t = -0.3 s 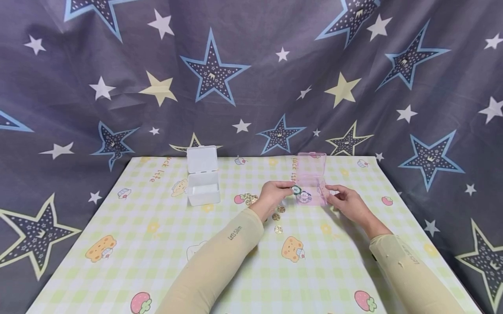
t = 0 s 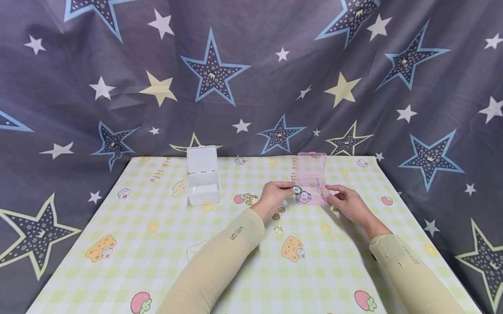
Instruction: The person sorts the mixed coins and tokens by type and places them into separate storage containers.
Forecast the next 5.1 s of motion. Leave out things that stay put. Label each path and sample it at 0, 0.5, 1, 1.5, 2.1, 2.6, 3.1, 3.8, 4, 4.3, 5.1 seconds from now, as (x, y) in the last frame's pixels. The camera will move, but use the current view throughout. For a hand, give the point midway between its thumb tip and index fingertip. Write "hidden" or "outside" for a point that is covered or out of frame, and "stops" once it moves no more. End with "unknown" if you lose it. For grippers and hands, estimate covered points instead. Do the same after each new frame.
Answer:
green-rimmed poker chip: (297, 189) (300, 189) (301, 189) (302, 190) (305, 196) stops
left hand: (288, 187) (291, 187) (292, 187) (293, 188) (292, 188) (270, 178) (212, 173) (181, 182) (183, 183) stops
right hand: (319, 190) (319, 191) (319, 191) (319, 191) (319, 191) (319, 190) (319, 189) (292, 175) (273, 180) (257, 189) (247, 202)

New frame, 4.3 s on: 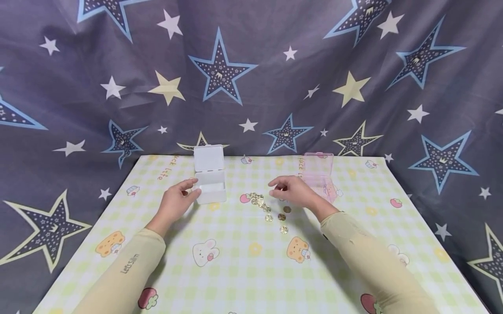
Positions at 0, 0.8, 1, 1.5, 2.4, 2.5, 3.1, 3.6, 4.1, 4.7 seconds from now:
gold coin: hidden (259, 201) (260, 201) (260, 201) (262, 198) (261, 198) (262, 198) (261, 194) (251, 183) (232, 180)
right hand: (263, 189) (253, 201) (253, 202) (254, 203) (255, 200) (255, 199) (256, 197) (257, 192) (246, 180) (227, 178)

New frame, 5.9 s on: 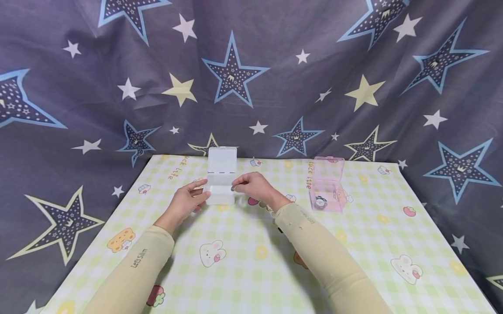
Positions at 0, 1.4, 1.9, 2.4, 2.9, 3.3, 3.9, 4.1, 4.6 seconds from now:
right hand: (227, 186) (234, 183) (260, 184) (260, 199) (261, 200) (262, 200) (263, 198) stops

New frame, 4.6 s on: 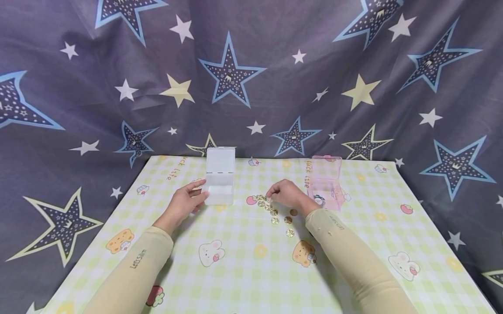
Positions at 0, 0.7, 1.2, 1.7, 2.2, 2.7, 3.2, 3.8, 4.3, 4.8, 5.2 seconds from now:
gold coin: (268, 197) (268, 196) (262, 189) (255, 187) (251, 185) (244, 183) (237, 183) (233, 185) (231, 186) stops
right hand: (263, 196) (262, 194) (255, 185) (249, 183) (246, 181) (240, 179) (233, 180) (229, 182) (227, 183) stops

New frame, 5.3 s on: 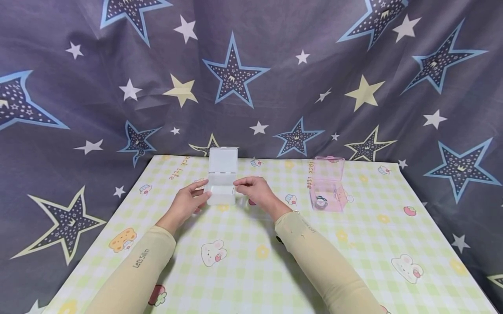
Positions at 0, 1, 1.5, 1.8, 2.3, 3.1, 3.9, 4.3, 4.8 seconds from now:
right hand: (229, 185) (245, 176) (260, 192) (260, 196) (262, 199) stops

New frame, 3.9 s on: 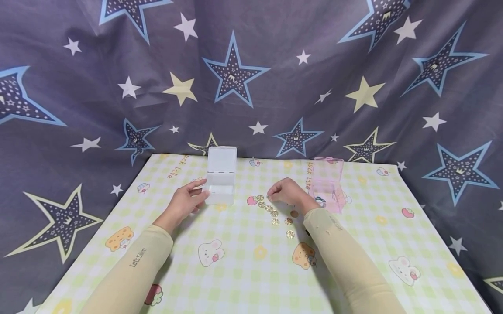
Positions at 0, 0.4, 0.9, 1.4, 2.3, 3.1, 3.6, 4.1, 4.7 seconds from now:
gold coin: (270, 197) (269, 199) (271, 199) (271, 191) (243, 186) (236, 190) (233, 189) (232, 190) hidden
right hand: (263, 196) (264, 197) (264, 198) (263, 191) (237, 182) (230, 187) (228, 186) stops

